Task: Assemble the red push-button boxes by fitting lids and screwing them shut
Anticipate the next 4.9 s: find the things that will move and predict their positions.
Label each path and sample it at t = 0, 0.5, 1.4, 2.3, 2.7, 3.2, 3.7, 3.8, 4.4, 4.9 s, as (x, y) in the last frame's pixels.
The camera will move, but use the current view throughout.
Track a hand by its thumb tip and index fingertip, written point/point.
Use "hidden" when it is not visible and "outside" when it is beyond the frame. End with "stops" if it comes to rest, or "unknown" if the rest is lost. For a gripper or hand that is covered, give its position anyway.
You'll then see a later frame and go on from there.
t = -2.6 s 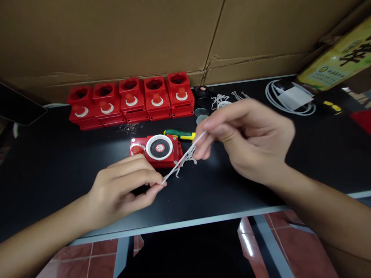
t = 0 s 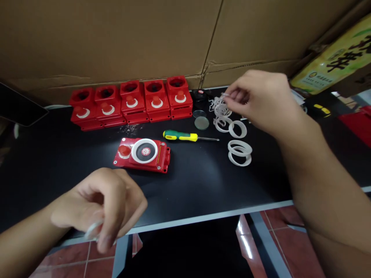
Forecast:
white string: (146, 203) (163, 199) (154, 191) (163, 188) (166, 184) (167, 183) (161, 188) (161, 188) (153, 192) (152, 192)
tangled bunch of white strings: (220, 108) (208, 98) stops
white T-shaped plastic pin: hidden hidden hidden hidden hidden hidden (244, 96) (245, 93) (178, 161) (172, 172)
right hand: (223, 102)/(226, 103) (221, 96)/(212, 98) (164, 195)/(164, 190) (167, 189)/(162, 184) (170, 188)/(169, 192) (234, 109)/(243, 107) (239, 105)/(243, 105) (241, 103)/(242, 100) (187, 157)/(178, 161) (178, 171)/(171, 173)

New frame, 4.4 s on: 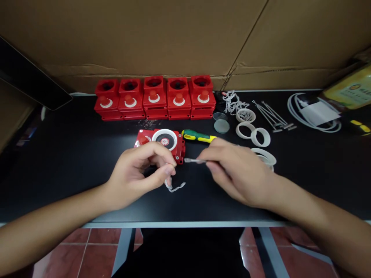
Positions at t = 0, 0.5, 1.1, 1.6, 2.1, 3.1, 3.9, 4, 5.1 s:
white string: (173, 189) (173, 189) (173, 188) (174, 189) (173, 189) (171, 189) (187, 170) (186, 168) (185, 177)
white T-shaped plastic pin: (200, 161) (192, 171) (190, 172) (188, 170) (189, 171) (188, 177) (199, 152) (199, 151) (197, 168)
left hand: (176, 168)/(172, 172) (178, 172)/(177, 174) (185, 171)/(179, 174) (183, 177)/(180, 176) (184, 177)/(180, 178) (185, 184)/(178, 186) (187, 213)/(175, 210) (186, 211)/(173, 208) (186, 193)/(171, 191)
right hand: (210, 158)/(199, 161) (199, 171)/(190, 173) (196, 174)/(188, 174) (198, 171)/(191, 174) (197, 172)/(191, 174) (197, 175)/(192, 178) (205, 154)/(206, 158) (207, 152)/(207, 156) (198, 168)/(206, 173)

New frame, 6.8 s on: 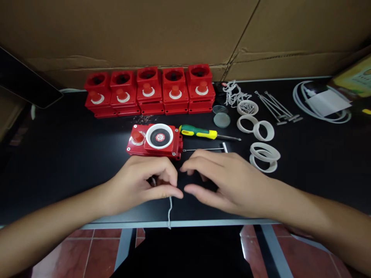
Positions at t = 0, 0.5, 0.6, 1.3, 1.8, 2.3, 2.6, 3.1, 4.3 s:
white string: (170, 208) (184, 211) (194, 204) (196, 200) stops
left hand: (187, 196)/(171, 191) (183, 191)/(180, 191) (181, 186)/(179, 188) (181, 187)/(177, 187) (179, 183)/(177, 186) (181, 185)/(176, 187) (181, 186)/(177, 187) (181, 185)/(177, 187) (178, 186)/(177, 188)
right hand: (185, 184)/(182, 174) (175, 202)/(175, 189) (179, 189)/(181, 190) (259, 92)/(254, 97) (254, 103)/(249, 104) (241, 106)/(241, 106) (244, 101)/(242, 105) (258, 103)/(248, 106) (252, 113)/(242, 101)

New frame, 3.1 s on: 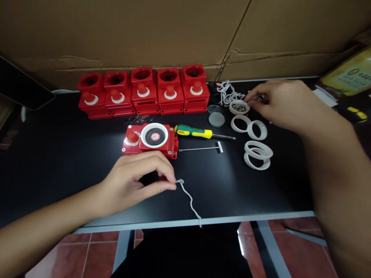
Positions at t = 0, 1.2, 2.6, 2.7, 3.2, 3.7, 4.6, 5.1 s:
white plastic ring: (239, 107) (239, 107) (257, 105) (256, 104) (255, 106) stops
small metal screw: hidden hidden hidden hidden hidden (244, 97) (184, 186) (183, 184)
left hand: (177, 185)/(174, 187) (174, 186)/(173, 188) (174, 185)/(174, 190) (174, 185)/(174, 190) (173, 186)/(173, 190) (172, 180)/(175, 186) (176, 184)/(175, 181) (176, 181)/(173, 176)
right hand: (251, 103)/(242, 106) (246, 113)/(236, 101) (251, 107)/(248, 98) (251, 100)/(246, 97) (243, 103)/(237, 107) (246, 97)/(245, 101) (181, 203)/(192, 191) (182, 196)/(188, 190)

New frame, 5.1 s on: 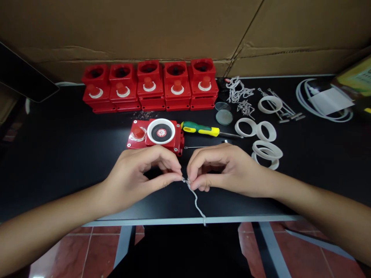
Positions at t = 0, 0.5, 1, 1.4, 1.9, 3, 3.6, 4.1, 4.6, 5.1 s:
small metal screw: (189, 182) (186, 181) (184, 181) (184, 180) (184, 179) (187, 163) (186, 166) (185, 176) (184, 180) (184, 182)
left hand: (182, 179)/(179, 174) (181, 177)/(180, 173) (184, 176)/(181, 171) (191, 181)/(178, 169) (190, 179)/(178, 169) (181, 170)/(178, 166) (181, 172)/(182, 166) (178, 177)/(182, 179) (177, 177)/(181, 183) (178, 180)/(180, 183)
right hand: (188, 194)/(194, 188) (185, 189)/(188, 185) (184, 190)/(186, 185) (181, 188)/(186, 186) (180, 186)/(186, 184) (187, 168)/(192, 170) (185, 175)/(192, 174) (186, 181)/(190, 185) (187, 186)/(188, 189) (187, 186)/(187, 190)

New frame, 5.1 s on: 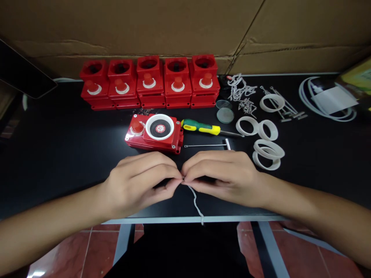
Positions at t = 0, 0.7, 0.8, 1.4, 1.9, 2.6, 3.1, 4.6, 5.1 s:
white string: (195, 200) (196, 202) (195, 201) (194, 198) (193, 200) (193, 200) (192, 198) (183, 195) (182, 188)
small metal screw: (183, 181) (183, 181) (183, 181) (183, 179) (183, 184) (184, 185) (179, 179) (174, 164) (175, 161)
green and yellow screwdriver: (206, 128) (206, 128) (206, 128) (206, 128) (206, 128) (206, 128) (206, 128) (318, 99) (268, 147)
left hand: (177, 179)/(179, 182) (178, 183)/(178, 184) (178, 184)/(179, 184) (178, 174)/(181, 177) (176, 181)/(179, 187) (179, 183)/(182, 187) (175, 179)/(175, 185) (171, 167)/(165, 172) (182, 165)/(162, 167)
right hand: (186, 185)/(187, 189) (185, 185)/(188, 191) (184, 186)/(188, 191) (188, 183)/(188, 189) (183, 188)/(187, 189) (182, 188)/(187, 189) (206, 149)/(202, 152) (234, 172)/(228, 141) (243, 156)/(246, 148)

